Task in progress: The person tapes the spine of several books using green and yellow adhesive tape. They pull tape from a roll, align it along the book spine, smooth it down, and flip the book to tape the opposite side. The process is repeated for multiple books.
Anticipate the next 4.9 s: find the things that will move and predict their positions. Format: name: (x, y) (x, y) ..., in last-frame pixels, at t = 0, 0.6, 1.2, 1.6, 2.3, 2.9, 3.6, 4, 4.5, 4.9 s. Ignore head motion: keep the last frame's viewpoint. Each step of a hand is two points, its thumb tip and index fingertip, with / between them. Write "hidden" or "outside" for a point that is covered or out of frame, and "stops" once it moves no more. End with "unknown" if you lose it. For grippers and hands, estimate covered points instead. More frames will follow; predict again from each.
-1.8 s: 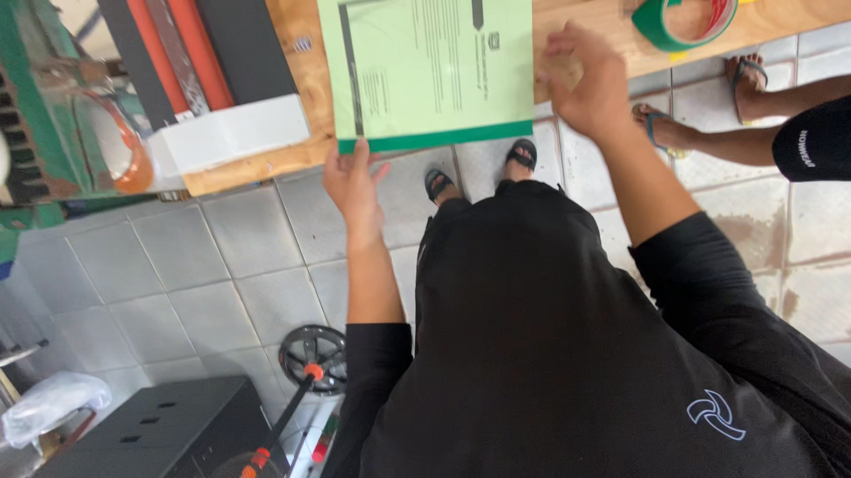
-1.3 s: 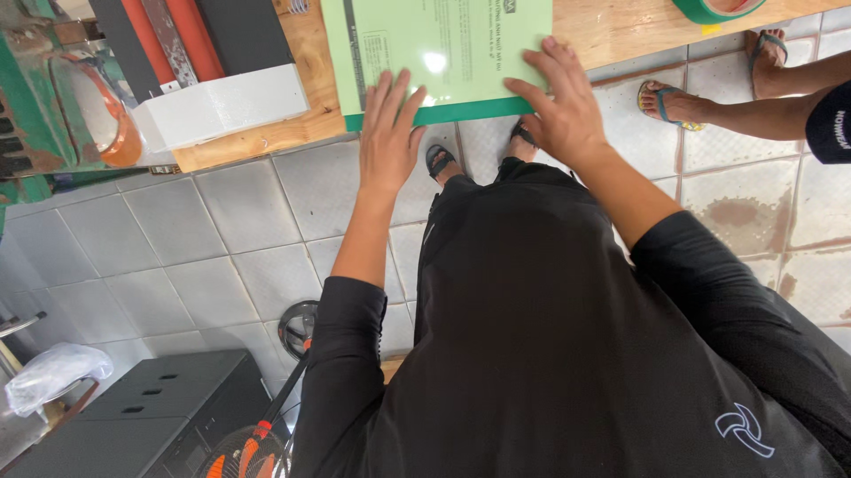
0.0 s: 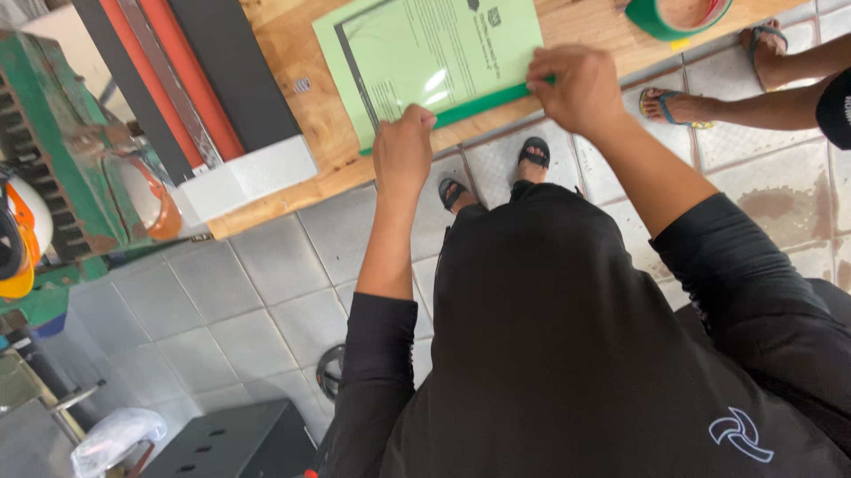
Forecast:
green IELTS book with clear cover: (432, 60) (434, 52) (436, 53) (442, 45) (441, 50) stops
left hand: (430, 121)/(425, 122) (424, 118)/(426, 116) (429, 116)/(428, 120) (432, 134)/(423, 100) (423, 129)/(409, 102) (408, 150)/(410, 96) (461, 130)/(456, 104) (470, 117)/(466, 115) (470, 111)/(464, 112) (484, 103)/(464, 74)
right hand: (534, 85)/(536, 71) (455, 131)/(429, 93) (554, 93)/(503, 72) (469, 113)/(469, 112) (462, 99)/(456, 87) (460, 100)/(460, 100) (527, 87)/(522, 68) (551, 79)/(553, 74) (558, 79)/(560, 66) (557, 87)/(564, 78)

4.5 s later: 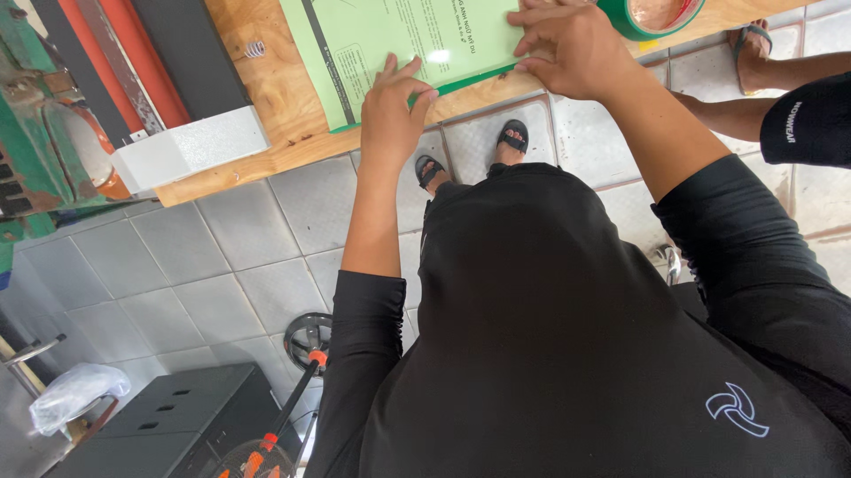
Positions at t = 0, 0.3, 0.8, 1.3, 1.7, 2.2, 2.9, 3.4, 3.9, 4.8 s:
left hand: (433, 93)/(428, 93) (448, 86)/(428, 52) (502, 68)/outside unknown
right hand: (525, 67)/(528, 54) (521, 77)/(528, 68) (520, 80)/(527, 73) (524, 66)/(530, 63) (526, 58)/(531, 56) (529, 50)/(529, 43) (428, 151)/(440, 74) (492, 103)/(517, 32) (402, 106)/(400, 96) (497, 116)/(484, 63)

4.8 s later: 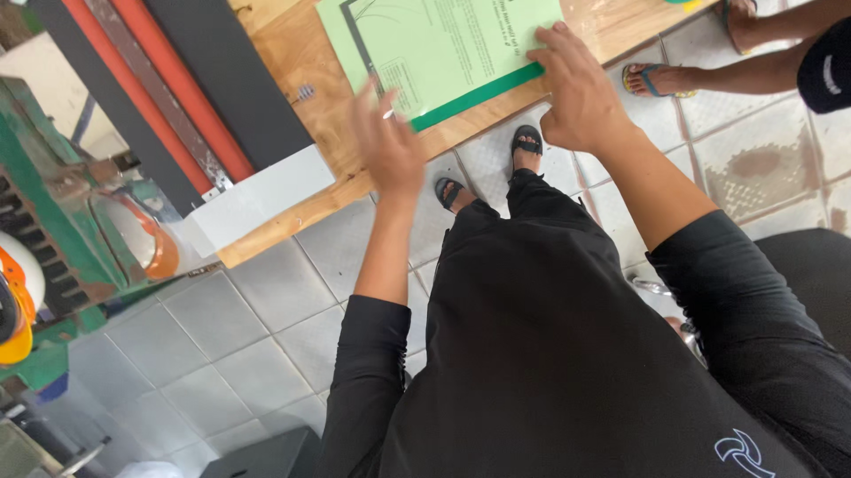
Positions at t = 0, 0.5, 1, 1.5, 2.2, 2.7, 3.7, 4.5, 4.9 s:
green IELTS book with clear cover: (449, 40) (451, 35) (443, 25) (448, 23) outside outside hidden hidden hidden
green IELTS book with clear cover: hidden hidden hidden outside outside outside (458, 58) (439, 61) (437, 60)
left hand: (405, 120)/(401, 90) (442, 169)/(425, 90) (477, 167)/(458, 91) (447, 166)/(405, 104) outside outside (425, 166)/(411, 131) (392, 182)/(386, 169) (390, 183)/(384, 169)
right hand: (552, 106)/(534, 56) (548, 116)/(540, 43) (541, 127)/(536, 43) (543, 127)/(536, 51) (699, 56)/(694, 31) outside (546, 95)/(566, 62) (548, 105)/(543, 85) (577, 78)/(570, 63)

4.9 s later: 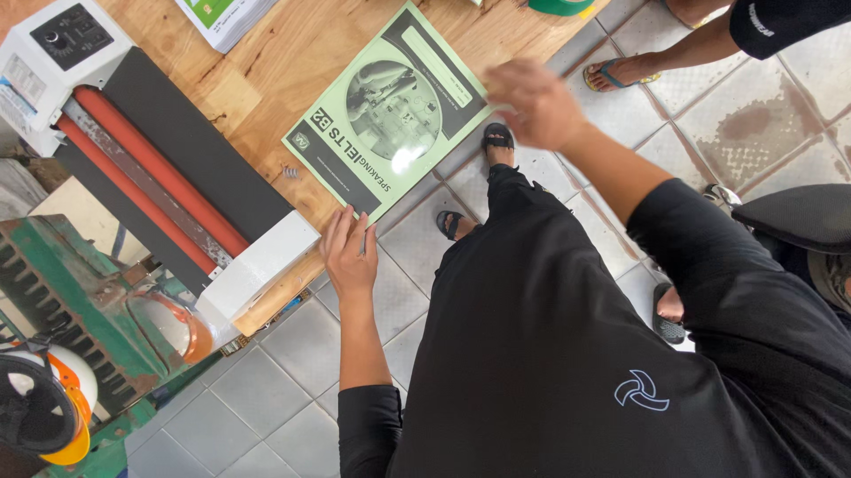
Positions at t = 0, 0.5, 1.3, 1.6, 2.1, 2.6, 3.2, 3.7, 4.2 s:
roll of green tape: (561, 3) (579, 9) (487, 208) (491, 211) (499, 220) (526, 245) (582, 223) (630, 168) (659, 119)
left hand: (372, 227)/(364, 217) (374, 224)/(365, 212) (430, 221)/(428, 210) (400, 250)/(398, 238) (410, 257)/(405, 233) (370, 264)/(375, 257) (249, 300)/(251, 298) (291, 319)/(287, 309) (327, 295)/(331, 293)
right hand: (503, 99)/(492, 88) (592, 38)/(599, 19) (513, 228)/(503, 226) (512, 233)/(507, 221) (520, 253)/(505, 230) (538, 276)/(514, 256) (549, 210)/(562, 180) (651, 192)/(659, 177) (689, 145)/(693, 134)

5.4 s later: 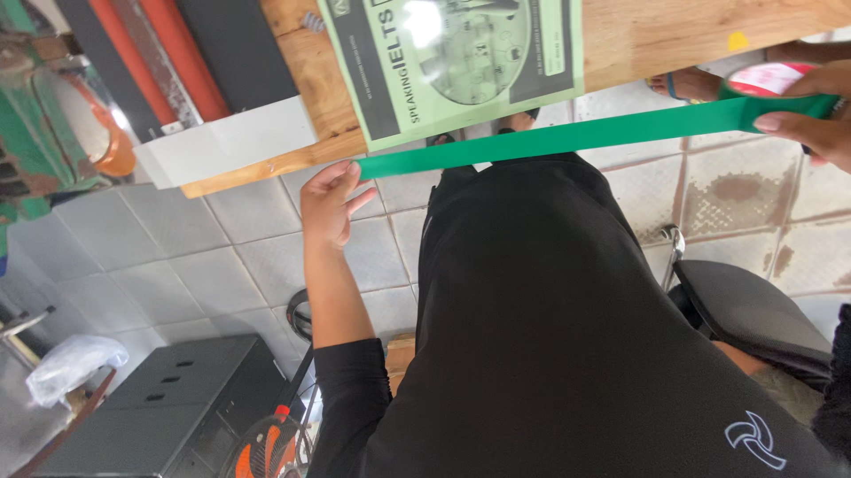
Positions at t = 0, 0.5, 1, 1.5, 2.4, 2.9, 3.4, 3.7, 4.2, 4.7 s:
roll of green tape: (779, 96) (725, 112) (732, 108) (759, 69) (755, 60) (757, 57) (756, 58) (752, 57) (743, 58) (723, 64)
left hand: (355, 168)/(356, 164) (342, 163)/(344, 160) (361, 159)/(362, 156) (370, 154)/(363, 146) (373, 152)/(370, 145) stops
right hand: (746, 118)/(756, 115) (741, 146)/(746, 137) (744, 129)/(750, 121) (732, 101)/(755, 100) (730, 90)/(746, 91) (730, 90)/(752, 89) (724, 88)/(749, 81) (718, 84)/(745, 77) (707, 87)/(732, 80) (702, 98)/(724, 89)

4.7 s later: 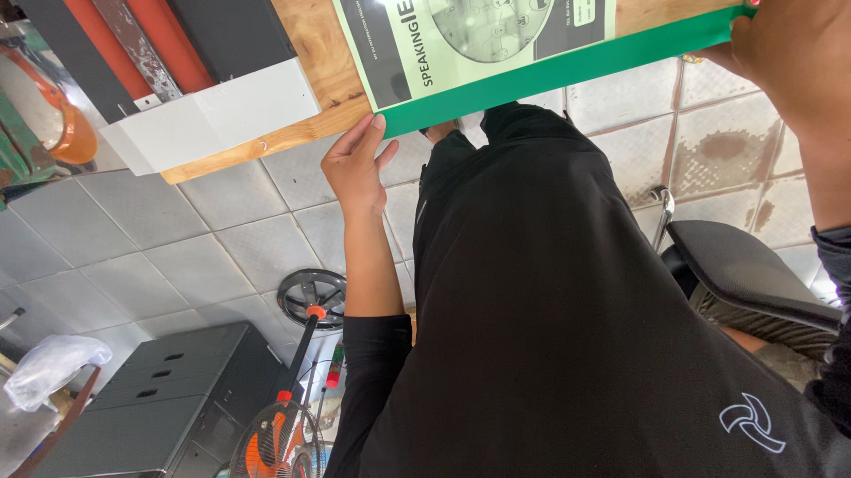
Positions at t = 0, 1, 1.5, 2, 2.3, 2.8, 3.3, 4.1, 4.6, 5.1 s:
green IELTS book with clear cover: (476, 9) (476, 9) (476, 9) (476, 9) outside outside outside outside outside outside
roll of green tape: (765, 8) hidden hidden outside (734, 28) (627, 91) (617, 94) (638, 88) (722, 75) outside
left hand: (377, 120)/(374, 114) (365, 125)/(358, 122) (571, 71)/outside (476, 105)/(448, 65) (581, 36)/outside (512, 70)/outside (511, 70)/outside (519, 69)/outside (521, 77)/outside (498, 94)/(526, 69)

